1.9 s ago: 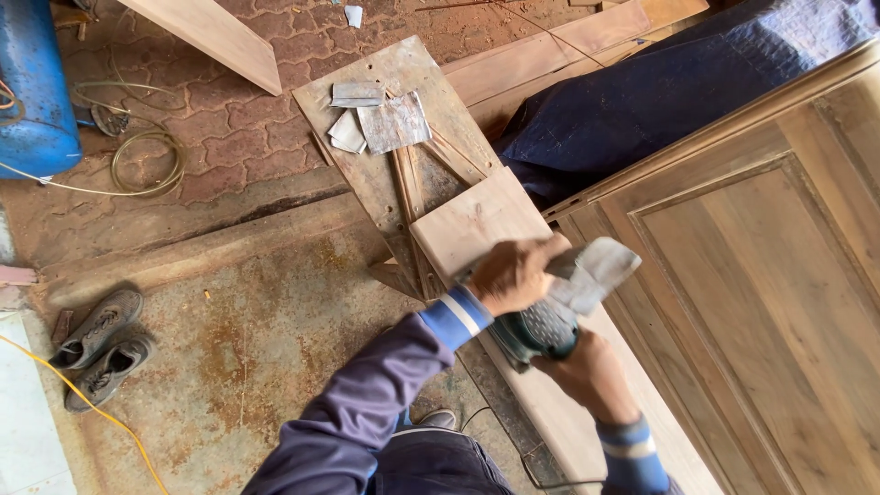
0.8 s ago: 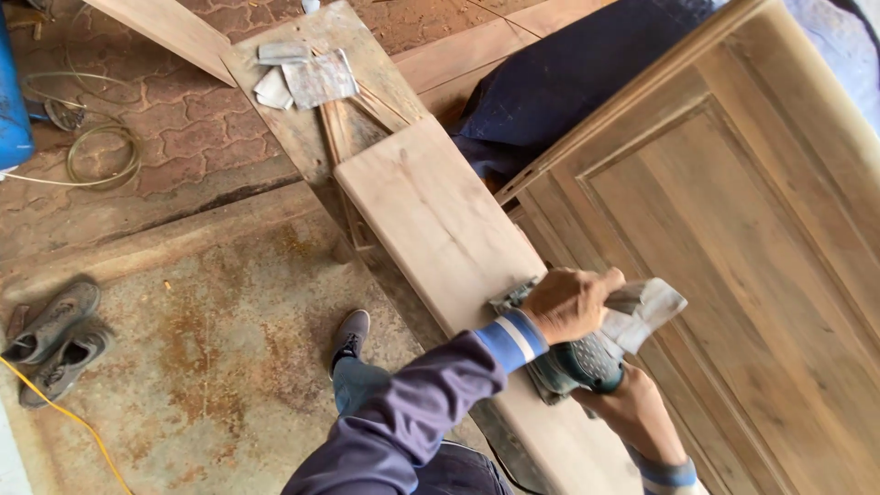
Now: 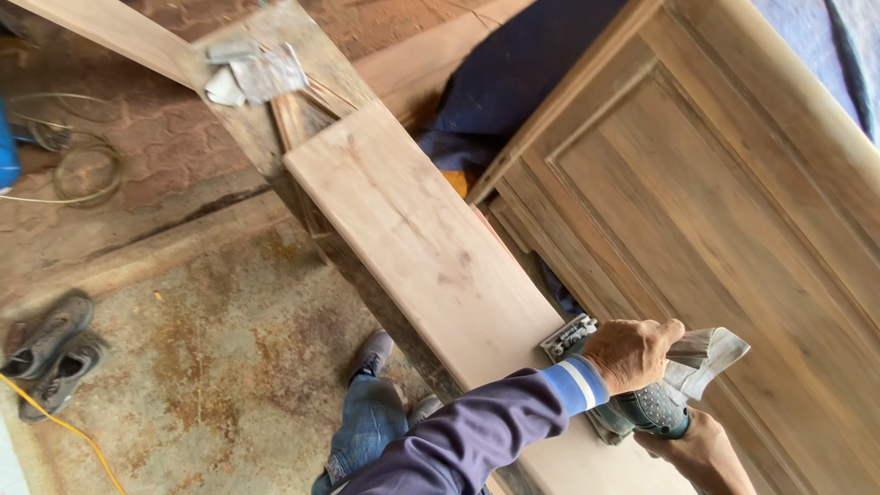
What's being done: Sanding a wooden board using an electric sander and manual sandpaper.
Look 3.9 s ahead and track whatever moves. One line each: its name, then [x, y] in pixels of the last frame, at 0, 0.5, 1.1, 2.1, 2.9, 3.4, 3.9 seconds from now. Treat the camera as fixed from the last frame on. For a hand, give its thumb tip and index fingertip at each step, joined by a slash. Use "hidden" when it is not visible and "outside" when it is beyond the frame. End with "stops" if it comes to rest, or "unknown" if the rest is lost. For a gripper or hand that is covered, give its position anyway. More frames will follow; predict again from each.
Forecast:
teal electric sander: [635, 403] [524, 276] [395, 136] [608, 383] [686, 448] [578, 299] [562, 335]
grey sandpaper sheet: [705, 357] [567, 214] [423, 56] [669, 327] [757, 407] [627, 239] [605, 275]
left hand: [668, 355]/[669, 335] [533, 215]/[529, 202] [397, 50]/[391, 44] [626, 318]/[630, 303] [720, 387]/[714, 385] [598, 239]/[594, 221] [574, 274]/[574, 257]
right hand: [636, 434]/[655, 428] [536, 307]/[548, 299] [407, 165]/[428, 167] [605, 410]/[620, 405] [683, 479]/[698, 465] [584, 331]/[597, 320] [555, 365]/[571, 336]

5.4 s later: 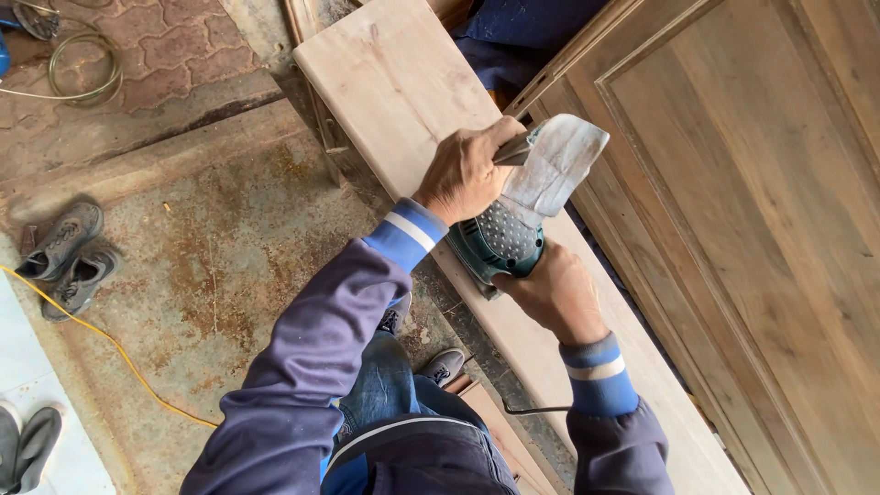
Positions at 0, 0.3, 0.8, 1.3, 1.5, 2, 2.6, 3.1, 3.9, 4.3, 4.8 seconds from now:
teal electric sander: [498, 242] [554, 321] [660, 435] [578, 298] [541, 222] [570, 246] [677, 370] [603, 290] [460, 96] [514, 175] [579, 275]
grey sandpaper sheet: [557, 164] [620, 254] [752, 396] [641, 233] [597, 137] [628, 160] [760, 311] [672, 210] outside [569, 74] [646, 189]
left hand: [510, 150]/[514, 142] [572, 255]/[572, 235] [697, 383]/[706, 367] [593, 236]/[595, 214] [556, 141]/[554, 113] [581, 156]/[581, 143] [707, 309]/[708, 292] [622, 211]/[629, 192] outside [529, 73]/[527, 58] [595, 194]/[602, 167]
right hand: [498, 278]/[521, 257] [548, 353]/[562, 321] [645, 463]/[657, 437] [573, 332]/[594, 312] [543, 258]/[560, 239] [574, 281]/[584, 267] [666, 399]/[681, 384] [606, 324]/[622, 323] [468, 139]/[494, 124] [517, 216]/[536, 204] [574, 312]/[595, 314]

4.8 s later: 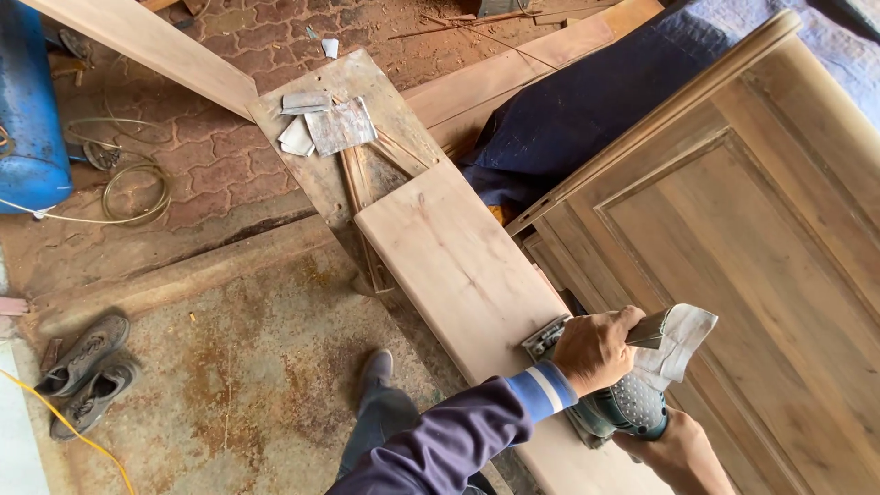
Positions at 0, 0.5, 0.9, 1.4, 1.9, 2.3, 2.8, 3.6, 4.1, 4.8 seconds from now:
teal electric sander: [619, 407] [544, 256] [491, 160] [551, 233] [646, 384] [645, 392] [551, 243] [553, 261] [658, 467] [594, 375]
grey sandpaper sheet: [675, 342] [584, 185] [524, 80] [602, 164] [728, 336] [725, 346] [596, 175] [596, 194] [740, 429] [648, 320]
left hand: [629, 340]/[634, 320] [554, 188]/[551, 173] [495, 76]/[492, 70] [567, 162]/[571, 142] [695, 322]/[697, 309] [690, 330]/[692, 321] [559, 178]/[560, 158] [560, 190]/[561, 174] [692, 405]/[698, 398] [610, 316]/[616, 301]
right hand: [615, 436]/[634, 436] [547, 288]/[562, 274] [496, 197]/[518, 190] [548, 265]/[561, 260] [633, 421]/[652, 427] [641, 422]/[654, 414] [553, 276]/[568, 263] [548, 297]/[566, 285] outside/[663, 493] [590, 409]/[605, 402]

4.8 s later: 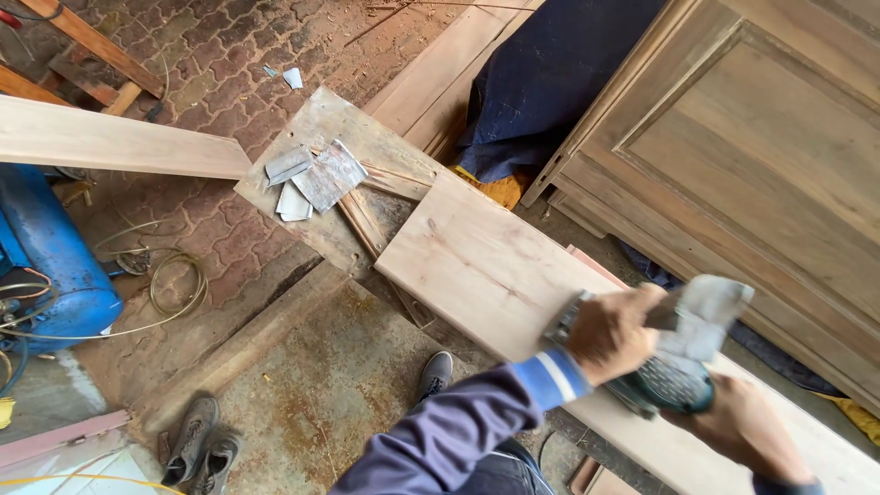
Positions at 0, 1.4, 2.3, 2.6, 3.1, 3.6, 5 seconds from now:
teal electric sander: [657, 381] [687, 485] outside outside outside outside outside
grey sandpaper sheet: [703, 315] [707, 423] outside outside outside outside outside
left hand: [657, 318]/[659, 301] [690, 410]/[679, 413] outside [859, 463]/[857, 458] outside [762, 489]/[761, 453] [879, 427]/[873, 415]
right hand: [662, 414]/[677, 398] outside outside outside outside outside outside/[867, 475]

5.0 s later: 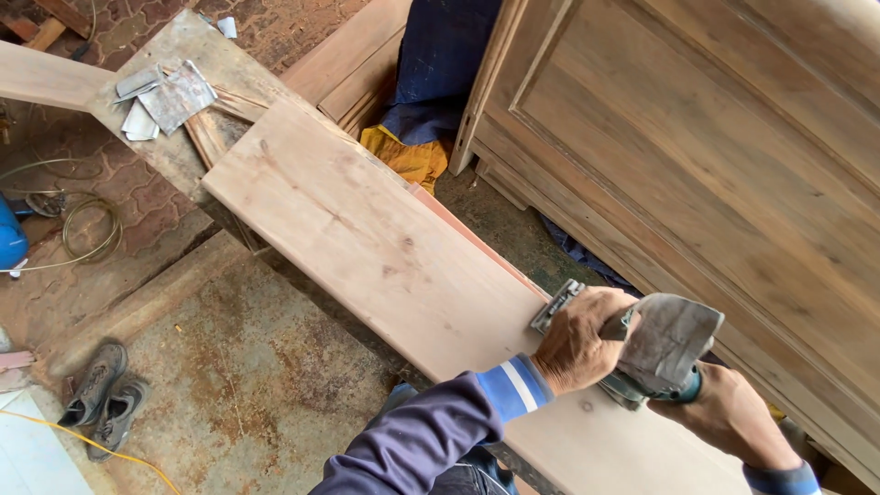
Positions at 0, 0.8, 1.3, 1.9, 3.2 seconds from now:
teal electric sander: [652, 382] [456, 222] [548, 317] outside outside
grey sandpaper sheet: [668, 338] [449, 167] [460, 233] [616, 463] [605, 472]
blue-edged folded sandpaper: hidden hidden [415, 225] hidden [576, 431]
left hand: [633, 318]/[632, 308] [424, 154]/[417, 166] [447, 229]/[447, 208] [597, 433]/[595, 429] [596, 462]/[597, 454]
right hand: [647, 402]/[665, 385] [466, 260]/[489, 248] [557, 366]/[573, 351] outside outside

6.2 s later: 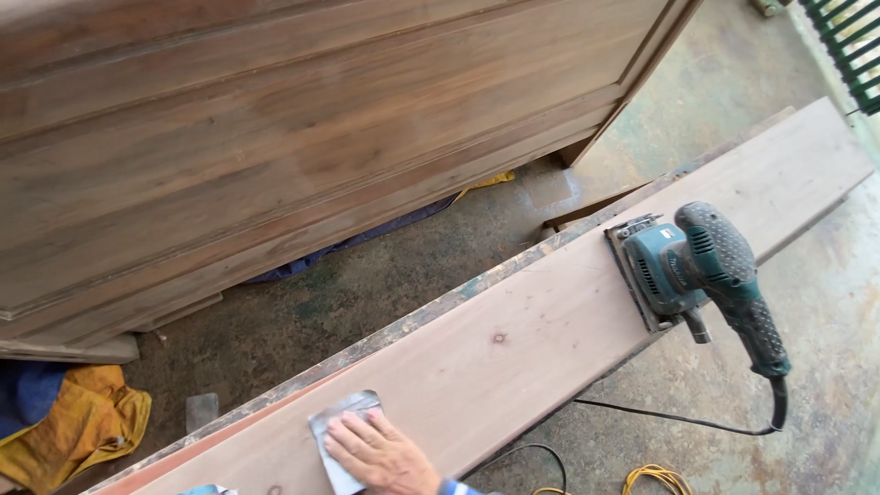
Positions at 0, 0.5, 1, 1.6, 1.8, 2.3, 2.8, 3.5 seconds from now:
grey sandpaper sheet: [344, 433] [334, 458] [330, 448] [420, 367] [542, 314] [576, 355] [627, 315] [548, 386]
blue-edged folded sandpaper: hidden outside outside outside outside outside [440, 415] [333, 434]
right hand: [368, 449]/[349, 410] [424, 397]/[413, 352] [373, 443]/[357, 395] [429, 396]/[409, 363] [512, 316]/[506, 316] [546, 358]/[553, 342] [603, 325]/[619, 303] [523, 401]/[532, 369]

